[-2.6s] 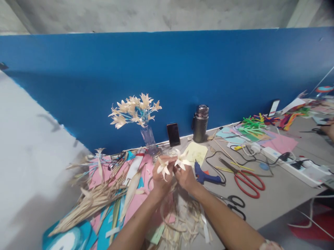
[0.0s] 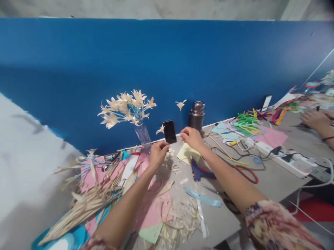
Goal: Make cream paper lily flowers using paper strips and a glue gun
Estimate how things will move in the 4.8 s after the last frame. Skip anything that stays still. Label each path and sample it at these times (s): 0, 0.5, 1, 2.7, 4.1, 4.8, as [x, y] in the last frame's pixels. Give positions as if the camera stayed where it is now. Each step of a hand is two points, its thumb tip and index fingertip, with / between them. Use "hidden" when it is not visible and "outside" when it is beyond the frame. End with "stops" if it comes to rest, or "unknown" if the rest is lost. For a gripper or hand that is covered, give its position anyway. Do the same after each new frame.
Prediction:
cream lily flower on long wire stem: [181, 105] [174, 111] hidden hidden [178, 109] [178, 109]
cream lily flower: [161, 129] [169, 126] [170, 133] hidden [168, 153] [168, 153]
left hand: [168, 146]/[169, 147] [174, 139]/[176, 140] [176, 138]/[176, 139] unknown

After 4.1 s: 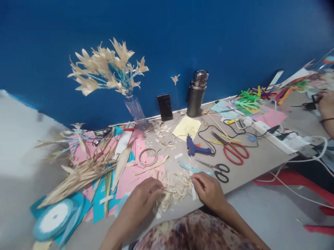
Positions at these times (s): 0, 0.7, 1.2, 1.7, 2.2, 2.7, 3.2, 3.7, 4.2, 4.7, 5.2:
left hand: [160, 187]/[162, 192] [181, 128]/[184, 130] [183, 130]/[184, 133] [154, 132]/[156, 136] [154, 181]/[157, 188] [158, 181]/[157, 184] [166, 179]/[165, 185] [154, 173]/[155, 184] [145, 163]/[146, 170] [144, 165]/[145, 172] [145, 150]/[146, 158]
right hand: [195, 179]/[192, 181] [202, 175]/[198, 177] [202, 173]/[198, 177] [202, 175]/[198, 177] [179, 184]/[177, 190] [181, 173]/[179, 176] [186, 155]/[186, 159] [178, 155]/[177, 150] [191, 135]/[189, 136] [177, 153]/[172, 151] [177, 136]/[175, 139]

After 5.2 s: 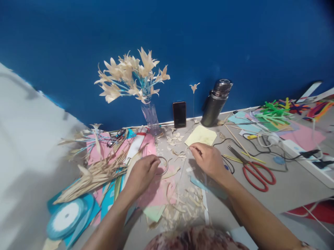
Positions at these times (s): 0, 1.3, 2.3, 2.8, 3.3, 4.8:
thin cream husk strip: hidden hidden [186, 208] [190, 198] [189, 203] hidden
left hand: [158, 161]/[158, 170] [156, 190]/[159, 190] [166, 207]/[169, 213] [178, 214]/[176, 218] [171, 210]/[173, 214] [147, 188]/[149, 191]
right hand: [193, 148]/[190, 151] [208, 197]/[204, 199] [210, 193]/[209, 196] [213, 189]/[209, 190] [209, 201]/[206, 203] [213, 206]/[210, 205]

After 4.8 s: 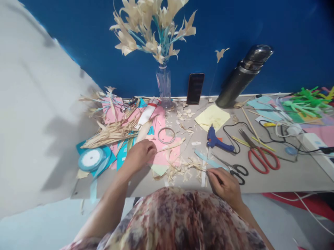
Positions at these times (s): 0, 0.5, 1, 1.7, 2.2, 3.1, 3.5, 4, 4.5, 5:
left hand: [154, 150]/[155, 152] [158, 150]/[160, 147] [167, 158]/[170, 156] [159, 166]/[162, 169] [170, 163]/[170, 165] [177, 160]/[177, 165] [191, 161]/[192, 165] [188, 159]/[187, 164] [188, 155]/[185, 161] [184, 152]/[181, 159]
right hand: [210, 173]/[208, 172] [211, 172]/[209, 173] [212, 172]/[209, 173] [216, 172]/[212, 171] [218, 169]/[215, 168] [205, 163]/[205, 166] [199, 165]/[197, 167] [197, 164]/[195, 160] [195, 158]/[193, 155] [201, 149]/[196, 155]

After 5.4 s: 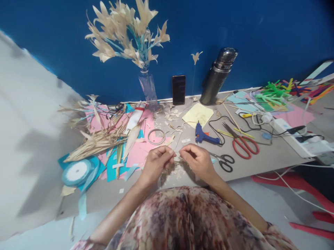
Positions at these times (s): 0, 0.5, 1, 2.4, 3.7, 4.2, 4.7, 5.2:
coil of metal wire: [157, 137] [157, 137] [157, 137] [157, 137] [156, 135] [159, 135] [169, 139] [169, 139]
left hand: [174, 150]/[172, 157] [177, 152]/[175, 165] [191, 173]/[198, 178] [156, 138]/[157, 140] [158, 138]/[157, 143] [160, 140]/[161, 144] [135, 133]/[139, 133] [139, 130]/[139, 132]
right hand: [182, 153]/[181, 156] [186, 148]/[185, 150] [178, 153]/[164, 156] [187, 132]/[188, 136] [170, 126]/[173, 128] [178, 142]/[179, 146] [185, 148]/[182, 151] [182, 153]/[180, 157]

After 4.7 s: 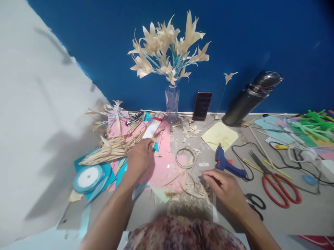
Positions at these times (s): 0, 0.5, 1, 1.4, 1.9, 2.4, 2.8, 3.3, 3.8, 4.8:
wide cream husk leaf: hidden hidden hidden [150, 146] [168, 148] [221, 179] [228, 188] [240, 203] [235, 220] [181, 179]
left hand: [153, 146]/[157, 146] [156, 142]/[156, 144] [147, 137]/[149, 138] [153, 139]/[152, 142] [164, 140]/[164, 149] [216, 176]/[210, 186] [227, 189]/[222, 196] [250, 226]/[235, 210] [237, 220]/[228, 208] [188, 181]/[174, 192]
right hand: [206, 176]/[201, 178] [202, 181]/[198, 184] [203, 183]/[200, 186] [203, 186]/[199, 189] [198, 185]/[195, 180] [209, 187]/[208, 185] [228, 186]/[226, 190] unknown

